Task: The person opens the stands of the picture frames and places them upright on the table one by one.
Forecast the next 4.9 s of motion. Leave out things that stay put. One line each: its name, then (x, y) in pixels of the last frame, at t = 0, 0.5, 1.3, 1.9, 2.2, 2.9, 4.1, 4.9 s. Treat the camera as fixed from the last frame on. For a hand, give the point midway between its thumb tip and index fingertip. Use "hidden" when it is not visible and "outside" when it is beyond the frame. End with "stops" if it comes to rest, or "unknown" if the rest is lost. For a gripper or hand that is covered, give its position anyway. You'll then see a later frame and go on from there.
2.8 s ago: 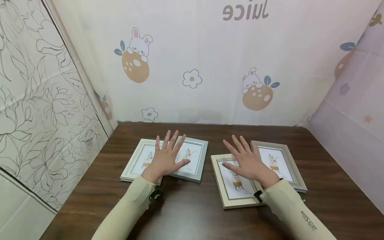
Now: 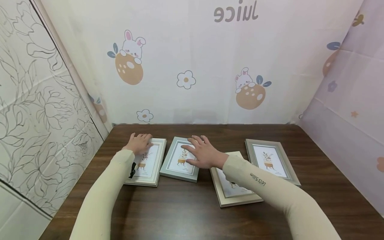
white picture frame: (143, 161) (141, 158) (138, 158) (140, 152) (145, 145) (170, 138) (191, 143) (197, 145)
left hand: (157, 140) (153, 135) (149, 134) (153, 127) (161, 120) (183, 124) (192, 140) (196, 147)
right hand: (189, 154) (200, 144) (219, 136) (223, 134) (230, 132) (245, 134) (243, 139) (233, 140)

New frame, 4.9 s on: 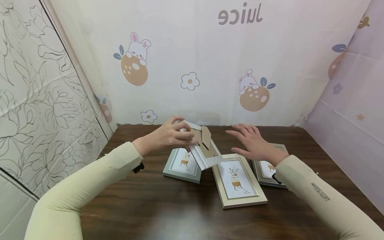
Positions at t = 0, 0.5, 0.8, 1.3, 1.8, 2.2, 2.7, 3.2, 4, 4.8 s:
white picture frame: (201, 145) (204, 146) (205, 147) (205, 147) (204, 147) (204, 146) (204, 146) (204, 146) (196, 136) (192, 132)
left hand: (199, 147) (201, 150) (203, 150) (203, 151) (202, 150) (202, 150) (202, 149) (203, 148) (200, 132) (197, 124)
right hand: (236, 141) (224, 138) (218, 135) (218, 134) (223, 131) (225, 128) (225, 129) (228, 128) (243, 127) (246, 131)

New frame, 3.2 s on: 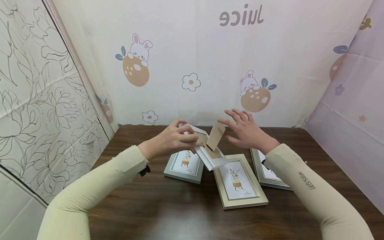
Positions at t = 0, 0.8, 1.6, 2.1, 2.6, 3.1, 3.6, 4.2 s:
white picture frame: (205, 147) (197, 136) (193, 133) (190, 135) (188, 138) (189, 142) (188, 137) (174, 131)
left hand: (204, 149) (201, 132) (198, 125) (197, 119) (197, 118) (198, 118) (195, 114) (181, 107)
right hand: (229, 129) (244, 128) (247, 132) (238, 137) (228, 147) (219, 157) (215, 153) (199, 147)

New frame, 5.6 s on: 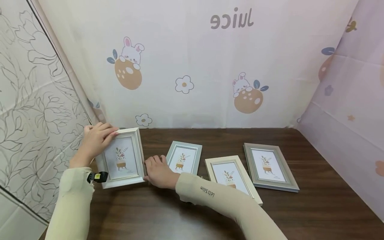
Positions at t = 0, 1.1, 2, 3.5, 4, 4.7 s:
left hand: (123, 132) (120, 140) (137, 129) (195, 125) (200, 130) (196, 138)
right hand: (150, 171) (148, 177) (170, 164) (221, 136) stops

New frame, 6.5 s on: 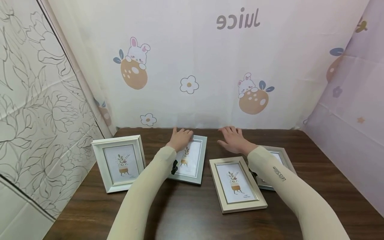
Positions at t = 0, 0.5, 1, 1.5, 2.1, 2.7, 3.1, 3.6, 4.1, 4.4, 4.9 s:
light blue picture frame: (185, 159) (187, 158) (190, 157) (192, 159) (192, 161) (193, 156) (196, 153) (198, 147) (200, 147) (204, 145) (206, 145)
left hand: (198, 138) (199, 134) (202, 135) (203, 139) (202, 139) (206, 134) (209, 136) (207, 139) (202, 142) (201, 144) (201, 146)
right hand: (224, 136) (228, 135) (233, 138) (236, 142) (239, 144) (240, 142) (242, 142) (243, 142) (244, 142) (246, 141) (248, 141)

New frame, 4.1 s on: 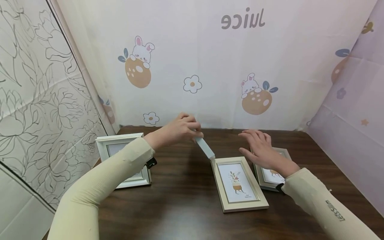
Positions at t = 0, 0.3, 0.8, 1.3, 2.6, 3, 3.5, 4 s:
light blue picture frame: (203, 145) (207, 144) (210, 145) (211, 146) (215, 148) stops
left hand: (204, 141) (203, 143) (204, 145) (204, 148) (209, 148) stops
right hand: (246, 142) (249, 141) (251, 141) (238, 142) (227, 136) (229, 133) (231, 131) (229, 134)

